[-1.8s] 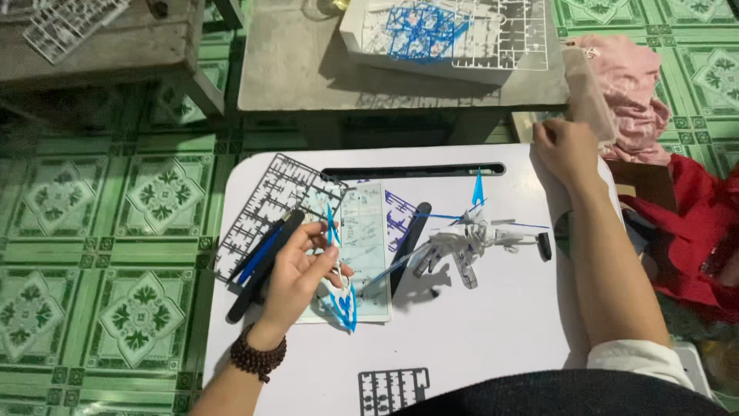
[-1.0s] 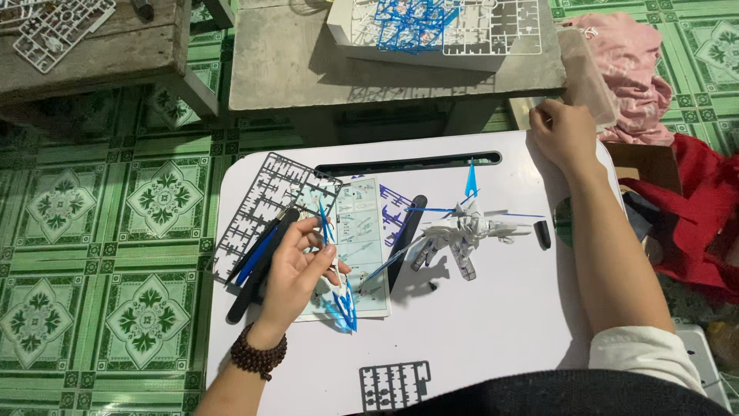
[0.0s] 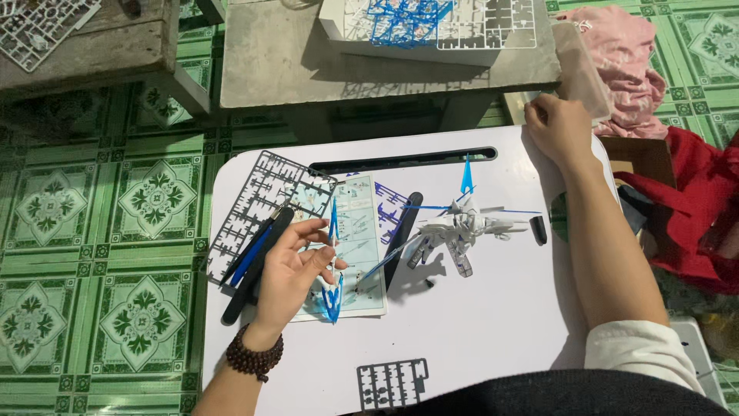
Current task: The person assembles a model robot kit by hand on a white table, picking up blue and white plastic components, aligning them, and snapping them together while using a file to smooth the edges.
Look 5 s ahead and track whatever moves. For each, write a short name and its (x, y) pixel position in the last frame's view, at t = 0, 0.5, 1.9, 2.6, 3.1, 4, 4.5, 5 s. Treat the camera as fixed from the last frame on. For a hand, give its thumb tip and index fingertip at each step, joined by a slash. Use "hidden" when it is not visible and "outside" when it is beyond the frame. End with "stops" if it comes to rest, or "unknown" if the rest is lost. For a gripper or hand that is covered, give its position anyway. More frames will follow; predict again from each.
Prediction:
blue and white model spear: (333, 257) (342, 255) (343, 260) (329, 251) (327, 243) (324, 241) stops
left hand: (328, 248)/(323, 223) (342, 261)/(342, 236) (342, 261)/(346, 254) (325, 247)/(326, 245) (324, 249)/(329, 234) (323, 247)/(330, 246) (317, 242)/(324, 244) (318, 243)/(324, 247)
right hand: (529, 109)/(533, 108) (530, 105)/(534, 111) (531, 107)/(534, 111) (533, 107)/(534, 109) (530, 109)/(534, 110) (533, 106)/(541, 122) stops

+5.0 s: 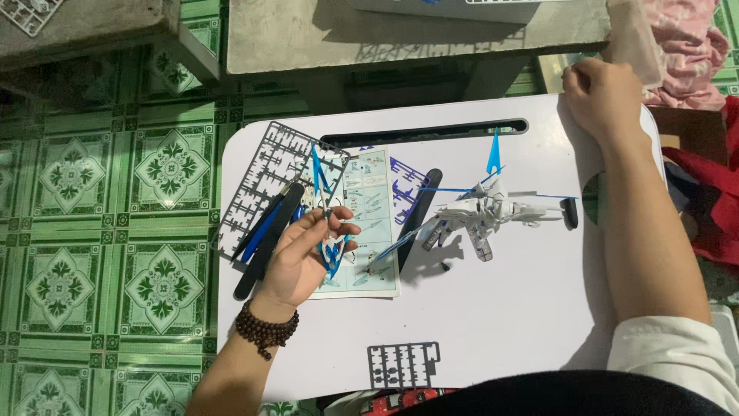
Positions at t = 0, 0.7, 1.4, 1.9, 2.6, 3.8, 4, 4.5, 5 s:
blue and white model spear: (328, 224) (324, 225) (332, 226) (334, 231) (318, 227) (332, 246) (340, 249) (339, 245) (334, 238)
left hand: (327, 225)/(333, 230) (323, 230)/(326, 244) (334, 234)/(339, 243) (337, 242)/(347, 241) (319, 237)/(328, 241) (337, 255)/(346, 264) (344, 257)/(350, 267) (342, 253)/(351, 263) (334, 246)/(344, 254)

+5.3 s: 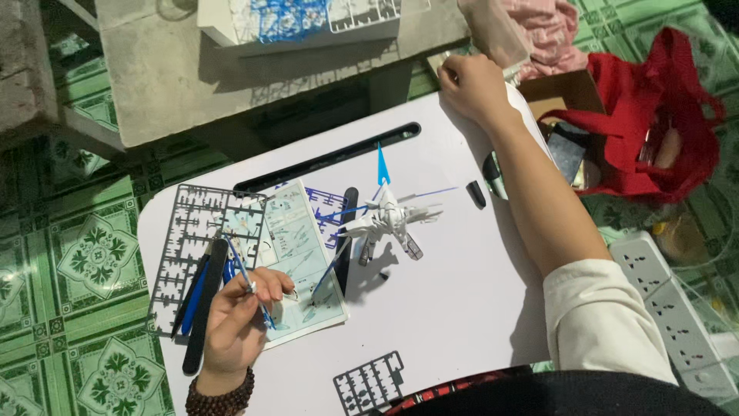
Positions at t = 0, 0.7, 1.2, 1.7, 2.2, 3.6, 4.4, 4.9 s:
blue and white model spear: (252, 287) (248, 273) (245, 273) (232, 278) (231, 283) (230, 281) (236, 278) (241, 280)
left hand: (254, 293)/(265, 299) (250, 283)/(258, 273) (247, 284)/(258, 285) (234, 291)/(245, 295) (236, 289)/(250, 291) (215, 273)/(265, 270) (225, 270)/(263, 263) (229, 272)/(265, 276)

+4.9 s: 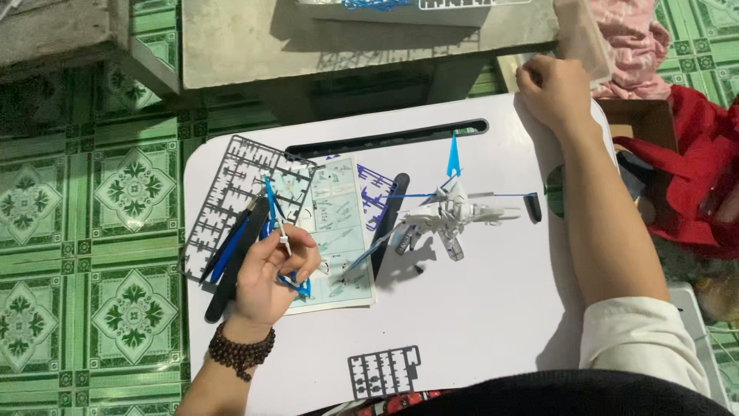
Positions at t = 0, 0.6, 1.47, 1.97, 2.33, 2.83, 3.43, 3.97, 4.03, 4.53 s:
blue and white model spear: (286, 245) (284, 244) (278, 244) (270, 242) (277, 245) (318, 242) (403, 251) (351, 257) (355, 266) (385, 300)
left hand: (276, 234)/(310, 246) (276, 235)/(288, 268) (269, 233)/(293, 264) (264, 231)/(284, 261) (273, 236)/(289, 266) (337, 242)/(366, 241) (319, 327)/(359, 190) (285, 218)/(275, 197) (291, 218)/(282, 193) (348, 243)/(344, 199)
right hand: (523, 69)/(524, 78) (522, 70)/(522, 78) (522, 70)/(525, 79) (526, 70)/(528, 82) (523, 69)/(526, 83) (537, 78)/(540, 52) (439, 244)/(440, 246) (410, 315)/(380, 269) (407, 324)/(374, 277) (404, 302)/(399, 303)

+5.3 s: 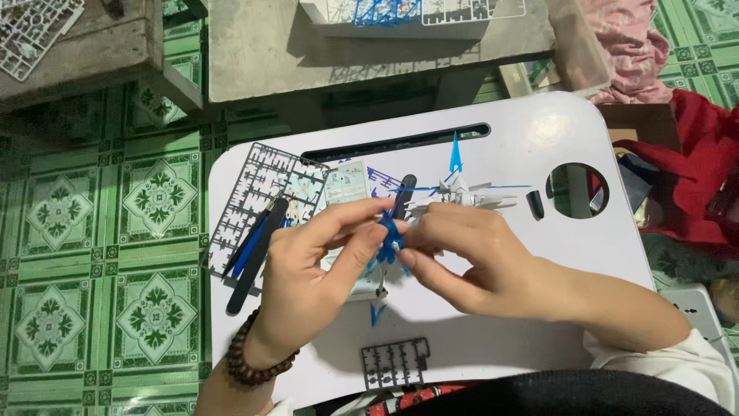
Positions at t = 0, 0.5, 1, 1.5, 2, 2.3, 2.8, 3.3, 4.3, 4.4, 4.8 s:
blue and white model spear: (386, 261) (392, 262) (393, 262) (389, 260) (399, 268) (395, 269) (390, 265) (403, 247) (399, 271) (395, 273) (390, 274)
left hand: (379, 233)/(387, 207) (383, 240)/(389, 221) (387, 244)/(387, 224) (378, 236)/(380, 220) (368, 232)/(375, 230) (368, 234)/(377, 236) (352, 226)/(359, 225) (378, 240)/(371, 247) (377, 278)/(409, 244) (374, 277)/(407, 243) (366, 282)/(399, 245)
right hand: (404, 258)/(402, 253) (408, 248)/(410, 251) (405, 252)/(410, 254) (398, 256)/(399, 251) (396, 272)/(393, 274) (393, 277)/(393, 279) (396, 276)/(384, 273) (412, 267)/(405, 265) (407, 289)/(396, 290) (402, 293)/(394, 302) (405, 299)/(401, 307)

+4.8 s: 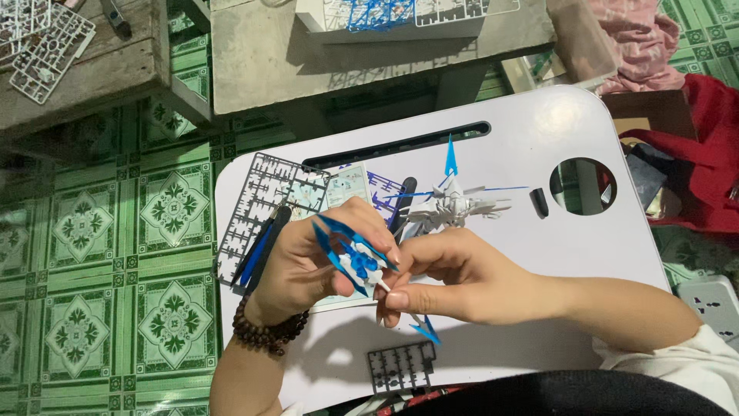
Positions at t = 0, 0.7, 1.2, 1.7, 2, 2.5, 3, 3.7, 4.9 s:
blue and white model spear: (375, 277) (353, 271) (381, 238) (406, 235) (440, 209) (444, 205) (434, 208) (424, 206) (422, 205)
black sanding file: (267, 257) (267, 257) (268, 255) (268, 254) (269, 253) (261, 245) (351, 248) (363, 254) (354, 253)
left hand: (347, 286)/(383, 249) (310, 281)/(352, 232) (359, 241)/(360, 230) (334, 241)/(346, 232) (267, 230)/(258, 229) (268, 246)/(255, 242) (352, 261)/(348, 238) (368, 259)/(363, 246) (359, 262)/(356, 244)
right hand: (391, 301)/(389, 309) (395, 296)/(372, 300) (405, 269)/(388, 262) (419, 262)/(400, 253) (451, 236)/(431, 219) (450, 236)/(436, 230) (439, 241)/(418, 238) (434, 233)/(411, 232) (429, 231)/(409, 234)

